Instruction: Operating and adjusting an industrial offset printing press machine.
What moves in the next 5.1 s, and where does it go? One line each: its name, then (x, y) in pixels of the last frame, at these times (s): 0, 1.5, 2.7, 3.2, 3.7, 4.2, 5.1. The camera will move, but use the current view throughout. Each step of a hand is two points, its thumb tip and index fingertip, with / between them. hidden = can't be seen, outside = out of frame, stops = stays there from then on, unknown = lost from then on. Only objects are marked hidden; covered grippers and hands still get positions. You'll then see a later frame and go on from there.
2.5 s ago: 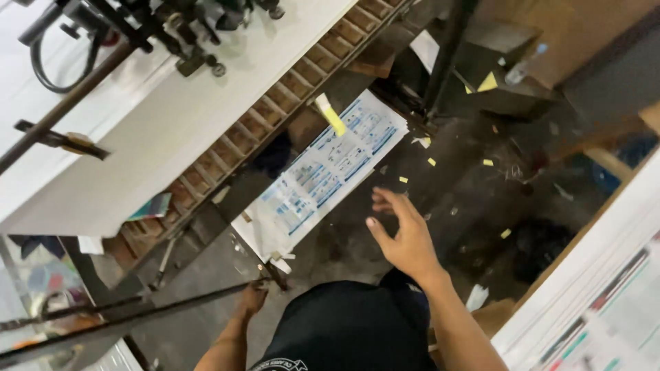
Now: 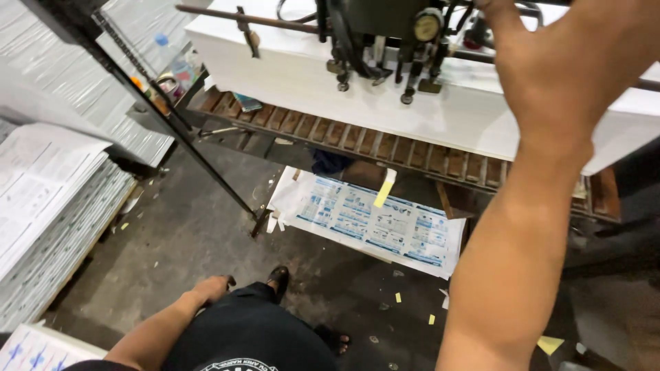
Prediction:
left hand: (231, 291)/(234, 282) (315, 109)/(245, 126) (333, 108)/(261, 123) (341, 105)/(265, 122) (292, 135)/(235, 156) (275, 164)/(268, 168) (288, 158)/(283, 146)

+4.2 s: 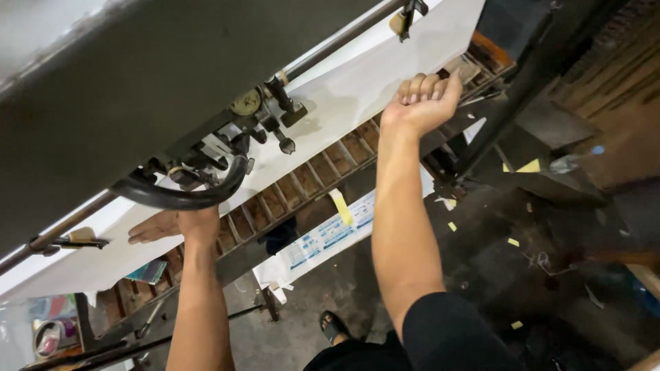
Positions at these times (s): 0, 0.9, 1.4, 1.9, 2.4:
left hand: (213, 188)/(207, 192) (226, 179)/(219, 167) (270, 163)/(187, 188) (273, 184)/(209, 197) (315, 198)/(247, 192)
right hand: (462, 70)/(437, 100) (442, 123)/(428, 145) (363, 134)/(420, 124) (319, 151)/(364, 136) (362, 143)/(419, 124)

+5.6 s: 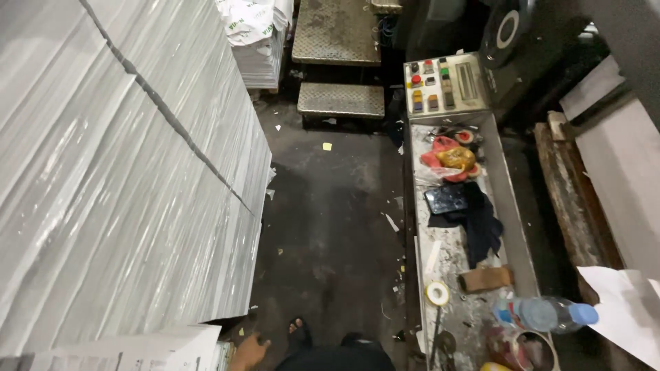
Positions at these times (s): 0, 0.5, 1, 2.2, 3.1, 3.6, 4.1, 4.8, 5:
left hand: (272, 340)/(261, 333) (256, 264)/(250, 258) unknown

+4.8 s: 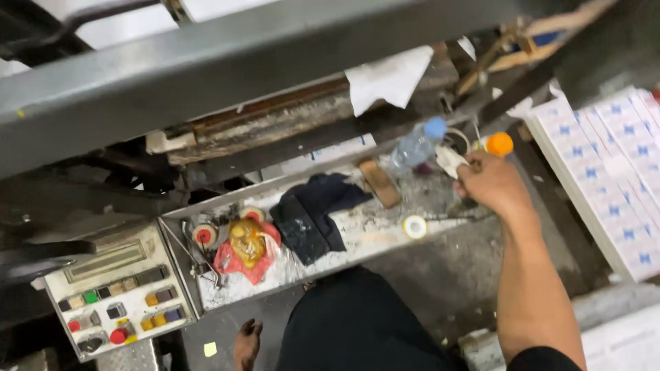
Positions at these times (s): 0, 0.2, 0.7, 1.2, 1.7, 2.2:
small folded off-white paper wedge: (451, 162) (452, 158) (482, 178) (487, 238) (458, 229) (453, 183)
left hand: (261, 324)/(253, 320) (260, 331)/(250, 329) (271, 321)/(261, 318) (317, 297)/(307, 292) (337, 312)/(325, 306) (418, 358)/(404, 357)
right hand: (458, 172)/(465, 168) (462, 170)/(459, 171) (488, 189)/(489, 172) (494, 242)/(488, 236) (464, 230)/(458, 227) (459, 187)/(451, 180)

